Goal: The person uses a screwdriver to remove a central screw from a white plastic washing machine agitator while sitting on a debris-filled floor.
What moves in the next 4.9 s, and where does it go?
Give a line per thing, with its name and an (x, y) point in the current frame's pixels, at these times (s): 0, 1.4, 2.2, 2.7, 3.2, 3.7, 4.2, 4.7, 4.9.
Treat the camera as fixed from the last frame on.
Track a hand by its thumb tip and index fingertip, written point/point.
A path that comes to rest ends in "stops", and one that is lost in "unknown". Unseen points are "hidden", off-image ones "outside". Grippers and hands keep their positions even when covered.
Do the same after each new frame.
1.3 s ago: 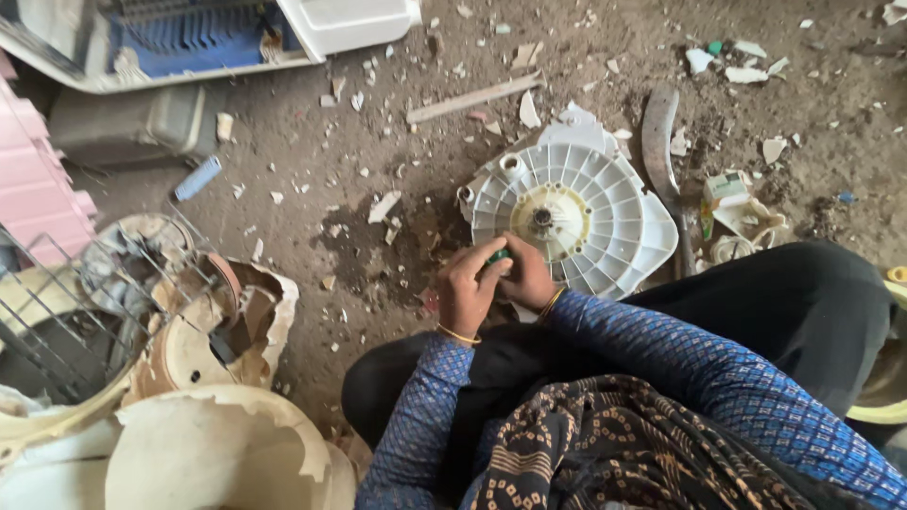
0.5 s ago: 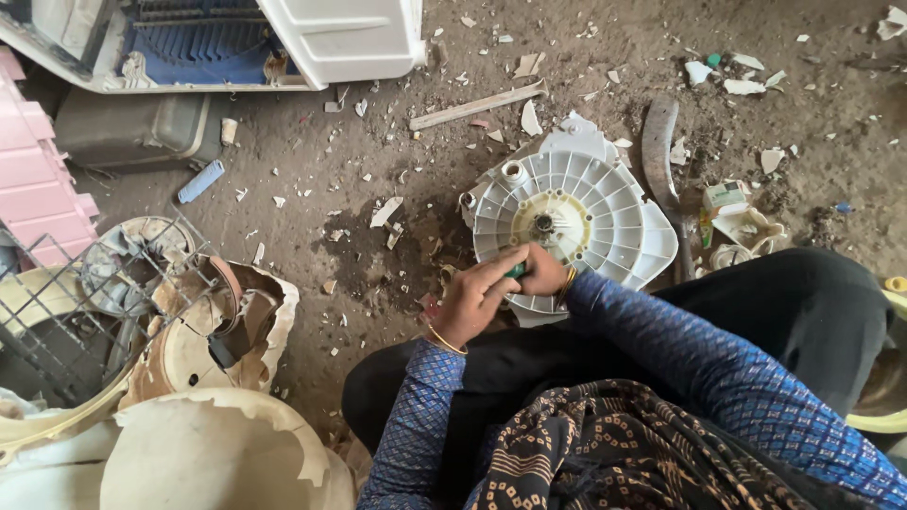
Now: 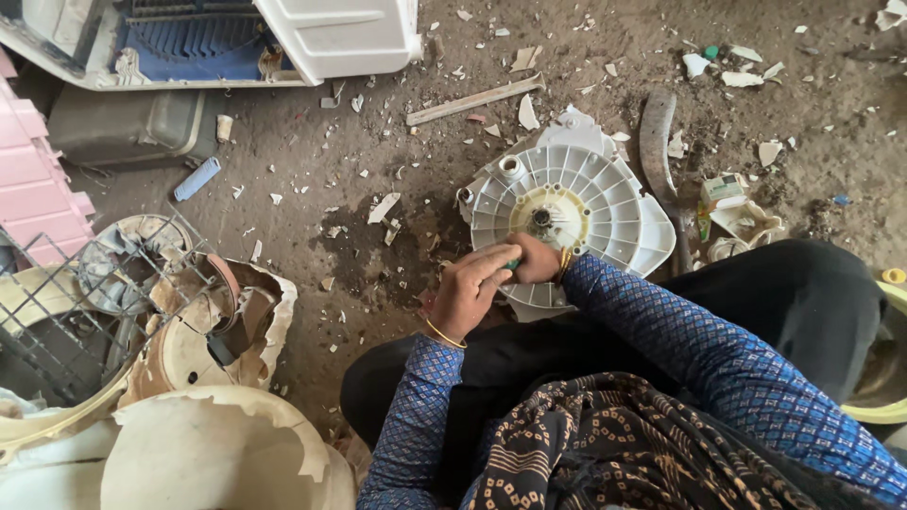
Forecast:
green and yellow screwdriver: (512, 264) (581, 198) (581, 214) (533, 241) (506, 256) (474, 272) (470, 261) (493, 248) (490, 242)
white ribbed plastic washing machine agitator: (563, 215) (563, 215) (563, 215) (563, 215) (563, 215) (552, 208) (540, 208) (544, 191) (547, 195)
left hand: (513, 270)/(514, 245) (516, 277)/(516, 280) (524, 230)/(531, 207) (612, 187)/(596, 183) (561, 225)/(561, 209) (452, 271)/(445, 264) (447, 270)/(455, 261) (480, 262)/(483, 249) (478, 259)/(480, 246)
right hand: (499, 284)/(488, 265) (571, 209)/(567, 198) (580, 232)/(586, 217) (531, 258)/(536, 250) (529, 243)/(532, 227) (588, 254)/(604, 274) (560, 290)/(566, 294) (588, 230)/(606, 236) (587, 234)/(601, 240)

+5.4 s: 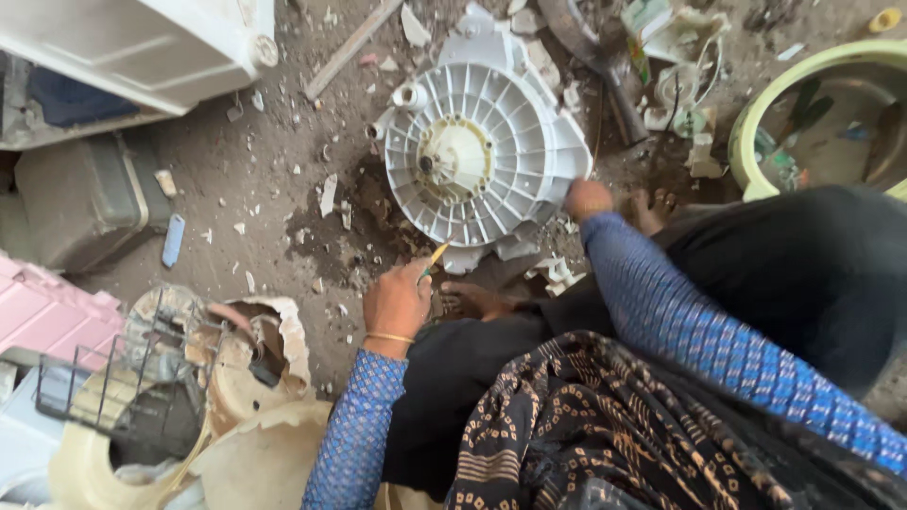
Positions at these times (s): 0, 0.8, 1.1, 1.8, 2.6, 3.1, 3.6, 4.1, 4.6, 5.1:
green and yellow screwdriver: (437, 255) (421, 259) (424, 258) (445, 255) (420, 257) (431, 259) (454, 258) (454, 257) (460, 246) (449, 257)
white ribbed plastic washing machine agitator: (479, 147) (457, 141) (474, 159) (484, 153) (485, 153) (482, 152) (485, 160) (488, 167) (487, 165) (493, 173)
left hand: (428, 276)/(427, 259) (409, 281)/(407, 264) (413, 271)/(413, 257) (434, 277)/(433, 262) (401, 275)/(402, 262) (415, 286)/(416, 267) (441, 267)/(450, 265) (442, 284)/(445, 268) (452, 261)/(456, 251) (437, 285)/(443, 263)
right hand: (568, 185)/(571, 183) (494, 147)/(537, 104) (525, 165)/(558, 137) (535, 168)/(571, 152) (535, 167)/(572, 153) (532, 171)/(570, 150) (543, 167)/(579, 148) (525, 206)/(538, 125) (515, 210)/(505, 150) (513, 208)/(508, 155)

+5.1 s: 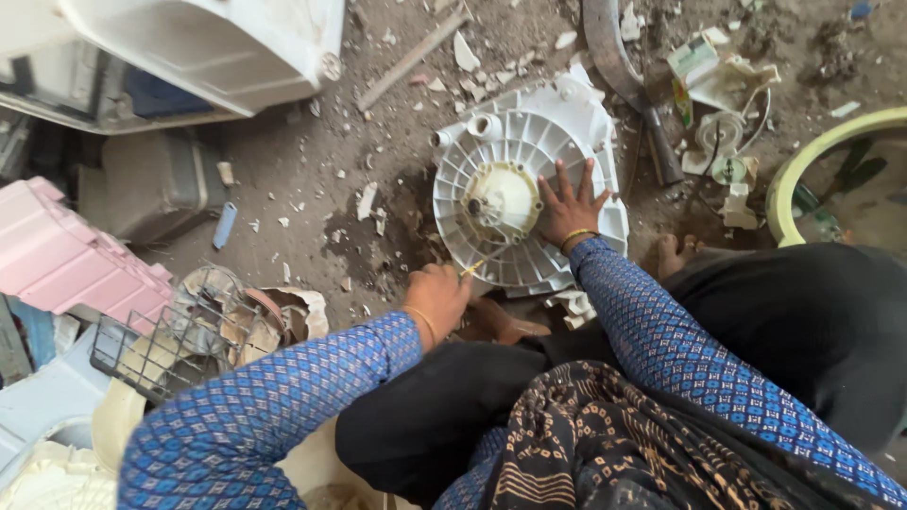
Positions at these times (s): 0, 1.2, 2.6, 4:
green and yellow screwdriver: (469, 269) (469, 280) (480, 253) (478, 259)
white ribbed plastic washing machine agitator: (522, 191) (507, 180) (508, 190) (517, 196)
left hand: (454, 295)/(463, 275) (458, 310)/(465, 292) (460, 271)/(462, 262) (473, 251)/(452, 240)

